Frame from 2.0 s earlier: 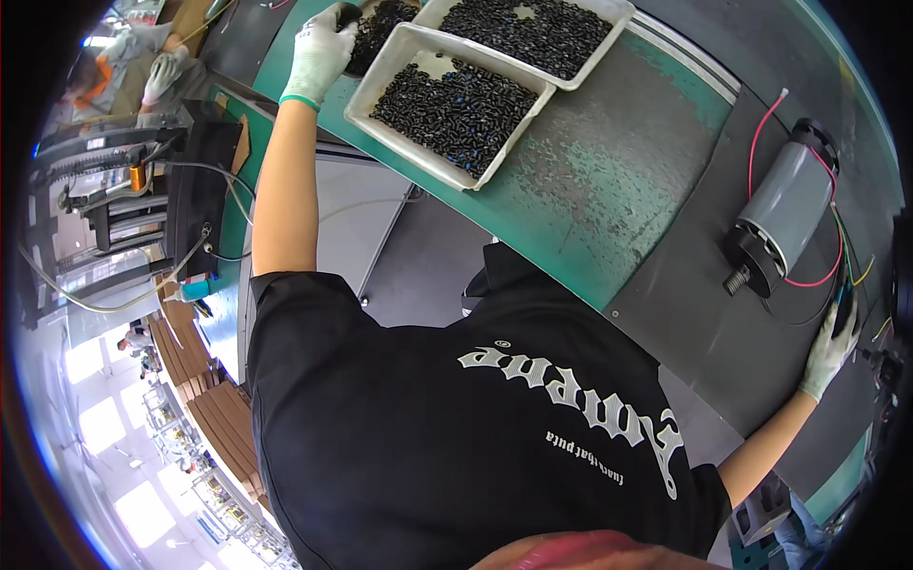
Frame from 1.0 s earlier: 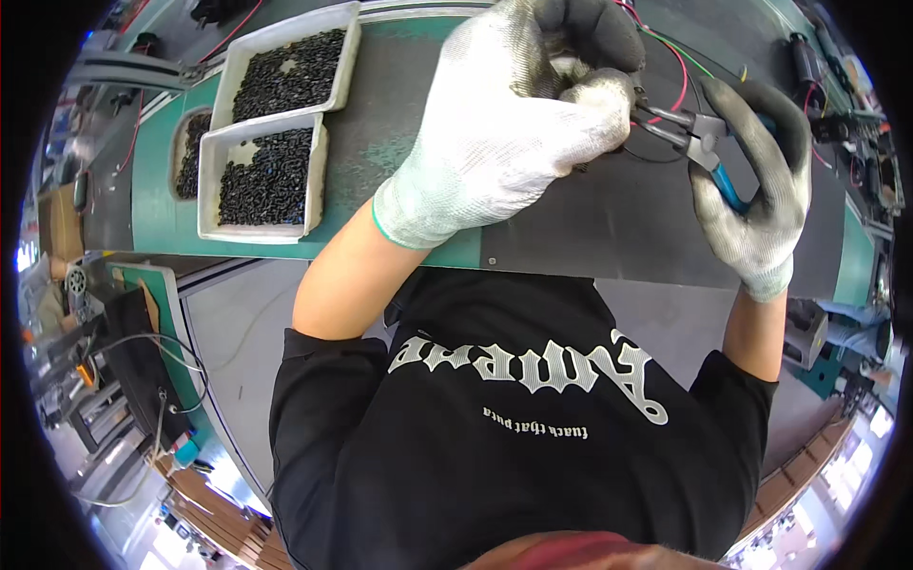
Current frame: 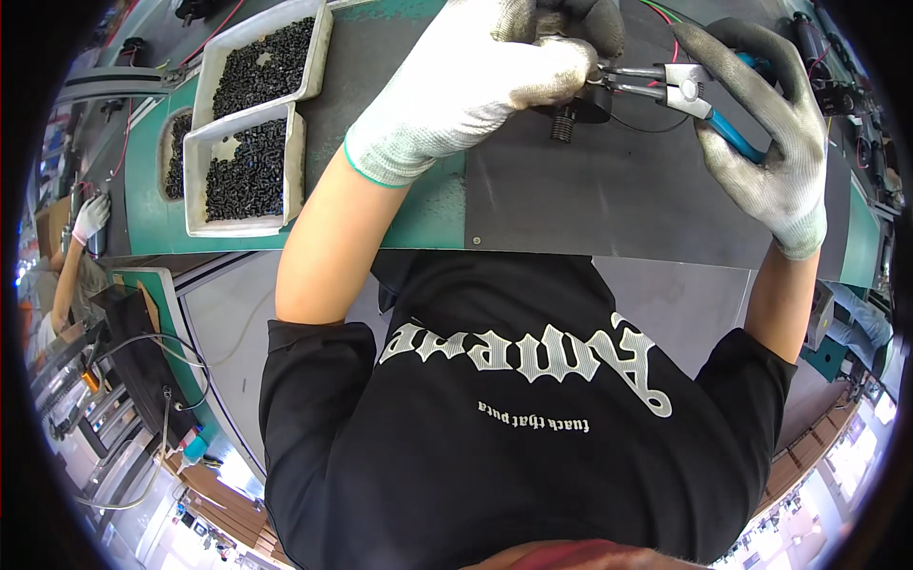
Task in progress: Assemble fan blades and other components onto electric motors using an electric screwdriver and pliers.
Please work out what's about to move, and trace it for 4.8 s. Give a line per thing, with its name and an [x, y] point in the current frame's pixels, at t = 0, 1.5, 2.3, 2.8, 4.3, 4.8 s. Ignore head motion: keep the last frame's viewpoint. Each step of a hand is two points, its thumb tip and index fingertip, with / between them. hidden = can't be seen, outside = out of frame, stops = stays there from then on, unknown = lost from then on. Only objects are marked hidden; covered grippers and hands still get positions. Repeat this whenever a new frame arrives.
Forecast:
blue-handled pliers: hidden [683, 86] [848, 139] [767, 66] [725, 104] [725, 104]
grey cylindrical motor with wires: [585, 85] [585, 85] [640, 16] [649, 3] outside hidden
left hand: [606, 55]/[606, 34] [611, 48]/[613, 32] [724, 84]/outside [708, 185]/[718, 16] [298, 276]/[309, 241] [247, 266]/[286, 253]

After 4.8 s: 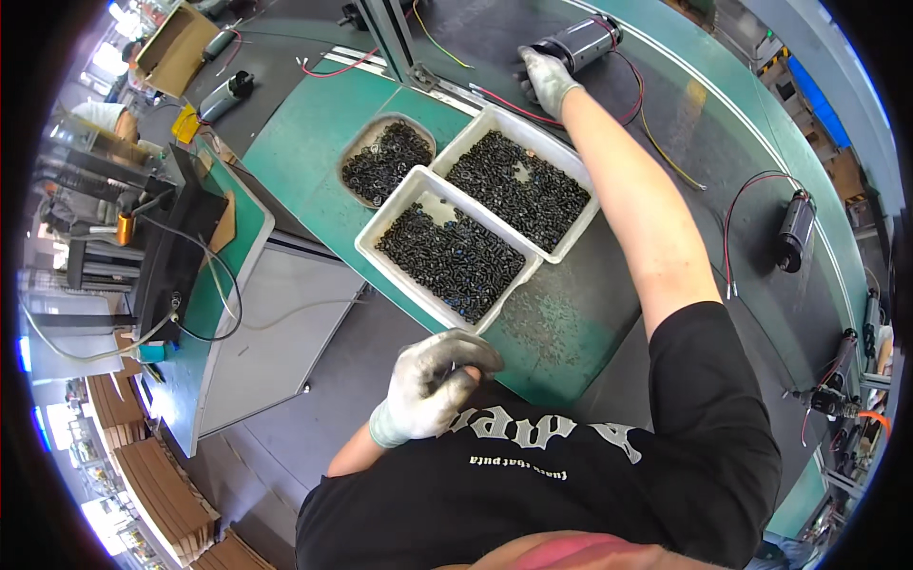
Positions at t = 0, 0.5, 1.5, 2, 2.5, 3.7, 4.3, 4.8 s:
grey and black power screwdriver: [833, 403] [833, 403] [833, 403] [839, 376] [765, 440] [740, 405] [732, 390] [721, 388]
grey cylindrical motor with wires: [576, 46] [659, 135] [683, 295] [683, 295] [683, 295] [672, 319] [672, 331] [673, 332]
left hand: [480, 373]/[488, 369] [470, 372]/[474, 352] [490, 121]/[487, 105] [629, 360]/[627, 344] [678, 388]/[686, 389] [643, 338]/[651, 355] [653, 359]/[654, 359] [656, 367]/[652, 358]
right hand: [517, 50]/[517, 66] [693, 185]/[707, 177] [798, 433]/[804, 426] [822, 364]/[827, 352] [800, 474]/[808, 447] [793, 444]/[806, 413] [768, 412]/[773, 376] [770, 400]/[775, 369]

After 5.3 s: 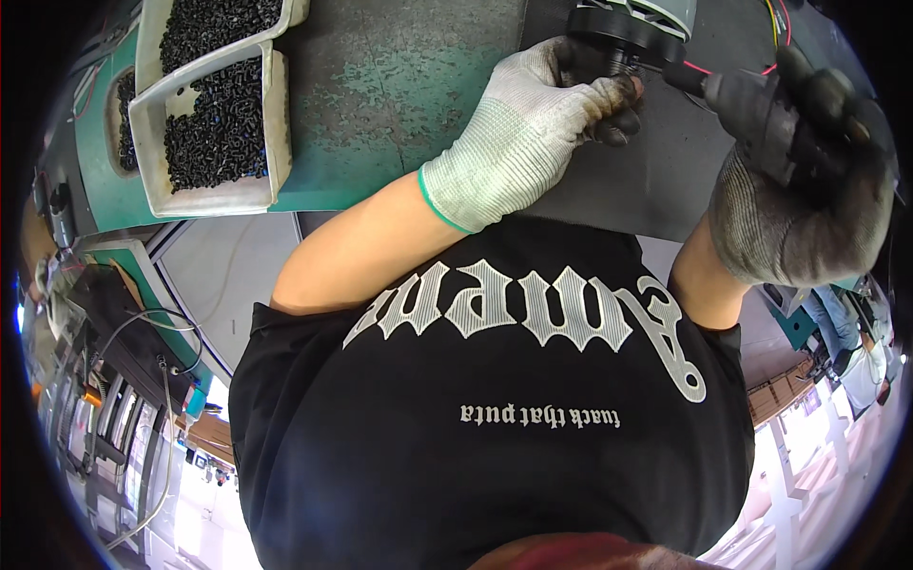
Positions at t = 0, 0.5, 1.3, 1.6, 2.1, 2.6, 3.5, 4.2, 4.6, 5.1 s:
blue-handled pliers: [787, 121] [787, 121] [787, 121] [787, 121] [787, 121] [787, 121] [787, 121] [787, 121] [796, 121] [803, 138]
grey and black power screwdriver: [767, 125] [850, 161] [805, 195] [804, 198] [831, 191] [793, 138] [784, 126] hidden hidden hidden
grey cylindrical motor with wires: [632, 17] outside outside outside outside [630, 5] [638, 3] outside stops
left hand: [620, 84]/[616, 71] [629, 101]/[634, 120] [170, 109]/[162, 112] [585, 117]/[561, 133] [621, 20]/[638, 110] [621, 62]/[628, 73] [637, 75]/[653, 106] [491, 129]/[464, 91] [111, 140]/[105, 144] [127, 120]/[117, 118]

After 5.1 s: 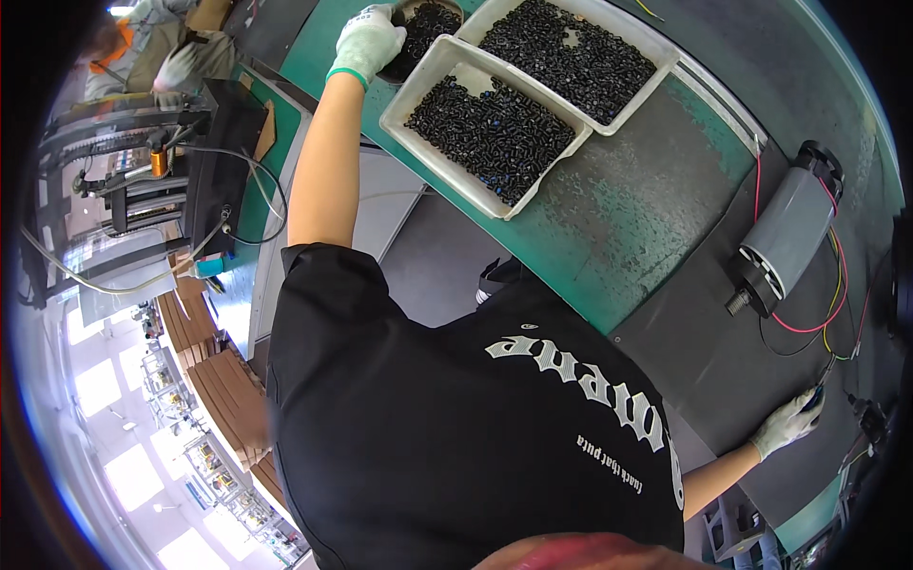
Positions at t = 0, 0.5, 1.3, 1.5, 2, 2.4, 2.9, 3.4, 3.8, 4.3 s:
blue-handled pliers: [817, 395] [820, 393] [824, 434] [826, 426] [827, 416] [826, 385] [825, 377] [828, 355] [846, 245] [842, 471]
grey cylindrical motor with wires: [789, 231] [789, 231] [789, 231] [789, 231] [789, 231] [789, 231] [789, 231] [789, 231] [786, 231] [807, 376]
left hand: [401, 28]/[392, 16] [402, 29]/[392, 17] [376, 24]/[380, 16] [579, 92]/[595, 64] [818, 332]/[840, 302] [808, 330]/[834, 340] [818, 328]/[846, 332] [833, 276]/[837, 257] [842, 183]/[800, 142] [767, 427]/[869, 357]
right hand: [812, 391]/[825, 392] [812, 393]/[823, 393] [818, 434]/[817, 430] [812, 415]/[827, 405] [797, 396]/[841, 353] [801, 386]/[846, 338] [799, 384]/[841, 328] [822, 360]/[856, 314] [836, 247]/[827, 232] [813, 503]/[860, 441]

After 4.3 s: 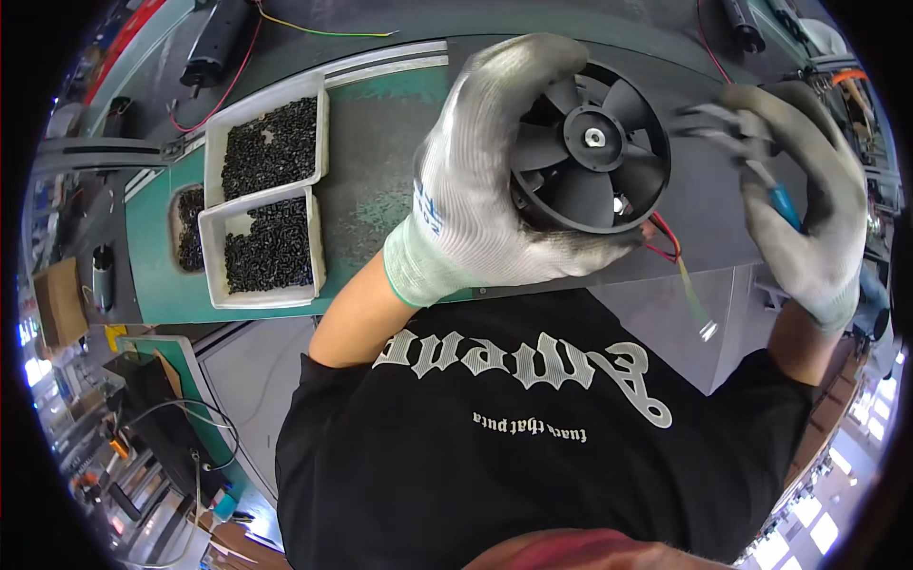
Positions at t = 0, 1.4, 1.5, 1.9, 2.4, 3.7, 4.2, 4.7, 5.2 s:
blue-handled pliers: [752, 147] [662, 117] stops
grey and black power screwdriver: [813, 78] [813, 78] [813, 78] [813, 78] [813, 78] [790, 100] [758, 180] [721, 158] [704, 165]
grey cylindrical motor with wires: [588, 147] outside outside outside stops
grey cylindrical motor with wires: [217, 41] [217, 41] [217, 41] [217, 41] outside [500, 90] [500, 90] [500, 90] [516, 135]
left hand: [617, 223]/[585, 51] [574, 149]/[550, 134] [587, 196]/[568, 164] [189, 308]/[178, 312] [195, 282]/[181, 290] [253, 135]/[244, 118] [337, 200]/[345, 164] [488, 207]/[525, 190] [530, 169]/[547, 177]
right hand: [776, 205]/[742, 106] outside outside outside [242, 44]/[267, 29] [781, 105]/[798, 102] [795, 168]/[796, 129] [764, 176]/[744, 117] [761, 172]/[747, 145]

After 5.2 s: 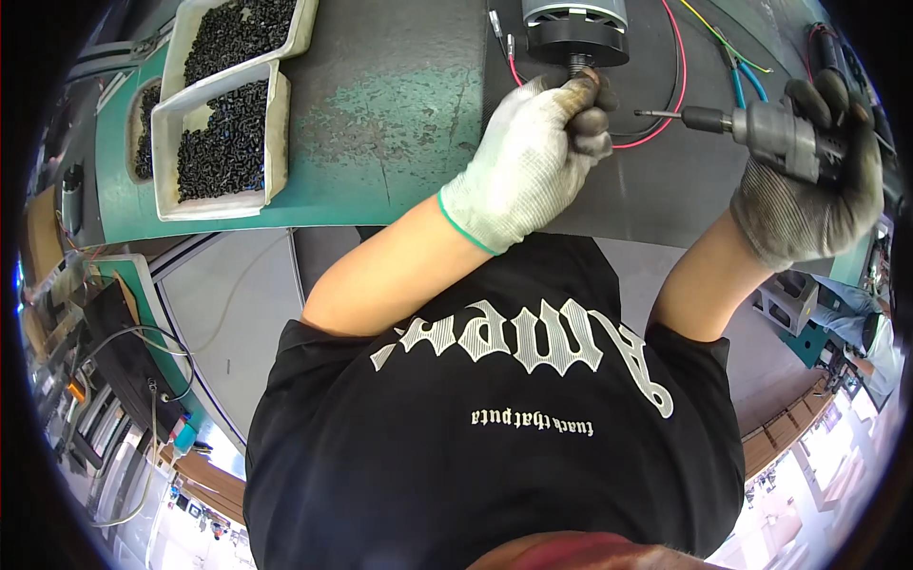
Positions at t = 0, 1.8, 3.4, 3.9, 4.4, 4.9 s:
grey and black power screwdriver: [785, 140] [689, 27] hidden [799, 184] [779, 167] [754, 123]
grey cylindrical motor with wires: [575, 20] outside [577, 39] stops
left hand: [579, 72]/[599, 87] [576, 80]/[586, 86] [577, 113]/[614, 126] [568, 109]/[598, 122] [606, 128]/[622, 157] [606, 87]/[620, 128]

